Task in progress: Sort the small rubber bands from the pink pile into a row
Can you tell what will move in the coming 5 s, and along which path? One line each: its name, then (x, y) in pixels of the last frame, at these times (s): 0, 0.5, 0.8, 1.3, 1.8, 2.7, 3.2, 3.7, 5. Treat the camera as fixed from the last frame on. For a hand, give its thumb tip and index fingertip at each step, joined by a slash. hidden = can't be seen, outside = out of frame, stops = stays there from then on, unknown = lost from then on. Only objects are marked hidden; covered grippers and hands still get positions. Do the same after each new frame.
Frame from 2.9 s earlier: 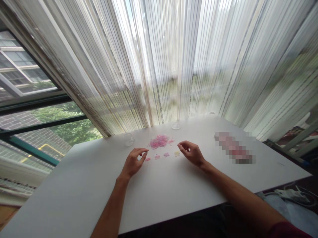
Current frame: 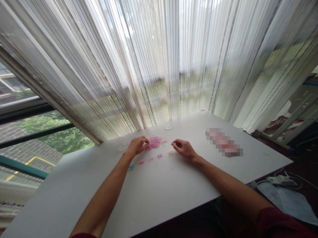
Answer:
small teal rubber band: hidden (147, 143) (147, 142) (158, 167) (160, 169) (160, 169) (159, 168) (159, 168) (130, 169)
left hand: (147, 145)/(149, 145) (147, 145)/(148, 145) (146, 143)/(147, 144) (156, 169)/(158, 168) (158, 171)/(160, 170) (157, 170)/(158, 170) (156, 171)/(157, 171) (156, 170)/(157, 171) (129, 172)/(129, 169)
right hand: (172, 144)/(172, 147) (172, 144)/(172, 147) (172, 144)/(172, 147) (162, 169)/(159, 164) (163, 170)/(161, 170) (163, 167)/(162, 169) (163, 167)/(162, 169) (163, 167)/(162, 169) (165, 160)/(164, 163)

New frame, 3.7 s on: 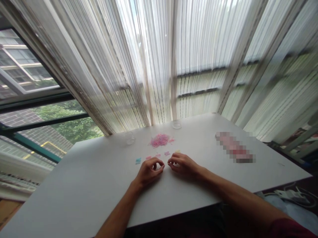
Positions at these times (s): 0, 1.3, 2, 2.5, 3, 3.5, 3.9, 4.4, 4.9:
small teal rubber band: (166, 165) (137, 162) hidden hidden hidden hidden hidden hidden hidden
small teal rubber band: hidden hidden hidden hidden hidden (151, 136) (152, 136) (164, 160) (166, 164)
left hand: (163, 166)/(163, 167) (136, 164)/(136, 162) (147, 141)/(148, 141) (150, 137)/(152, 137) (150, 138)/(152, 138) (150, 137)/(151, 138) (151, 136)/(152, 136) (163, 162)/(164, 162) (162, 167)/(164, 166)
right hand: (170, 164)/(169, 166) (173, 158)/(172, 160) (180, 142)/(179, 144) (180, 142)/(179, 145) (179, 143)/(178, 146) (179, 143)/(178, 147) (179, 143)/(178, 146) (170, 162)/(168, 158) (170, 164)/(169, 166)

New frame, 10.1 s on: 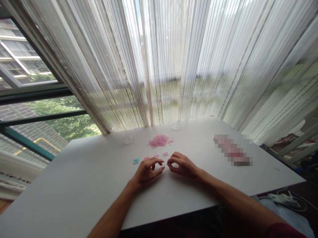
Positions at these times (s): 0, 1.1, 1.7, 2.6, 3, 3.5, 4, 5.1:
small teal rubber band: (165, 163) (136, 157) (135, 159) (135, 162) hidden hidden hidden hidden
left hand: (163, 168)/(164, 163) (136, 156)/(135, 157) (135, 159)/(135, 159) (134, 165)/(134, 165) (135, 165)/(133, 166) (133, 151)/(133, 156) (147, 142)/(148, 140) (164, 167)/(165, 167)
right hand: (170, 164)/(169, 167) (173, 153)/(173, 155) (173, 153)/(173, 156) (173, 154)/(173, 156) (173, 154)/(173, 156) (180, 144)/(179, 147) (182, 142)/(180, 144) (170, 164)/(168, 162)

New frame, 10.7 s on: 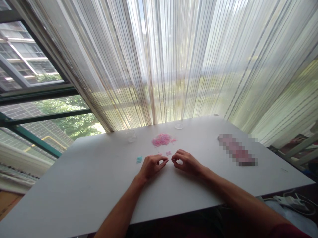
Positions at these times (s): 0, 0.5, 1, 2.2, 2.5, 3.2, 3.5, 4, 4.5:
small pink rubber band: (170, 159) (158, 153) (156, 155) (168, 155) (169, 154) hidden hidden hidden hidden
left hand: (167, 161)/(169, 161) (157, 154)/(158, 153) (155, 156)/(155, 155) (167, 155)/(168, 154) (167, 155)/(168, 153) (156, 140)/(158, 136) (157, 138)/(161, 137) (156, 138)/(159, 136) (156, 136)/(159, 135)
right hand: (175, 160)/(174, 162) (175, 158)/(173, 159) (175, 158)/(173, 159) (175, 156)/(174, 158) (175, 155)/(174, 157) (180, 145)/(179, 146) stops

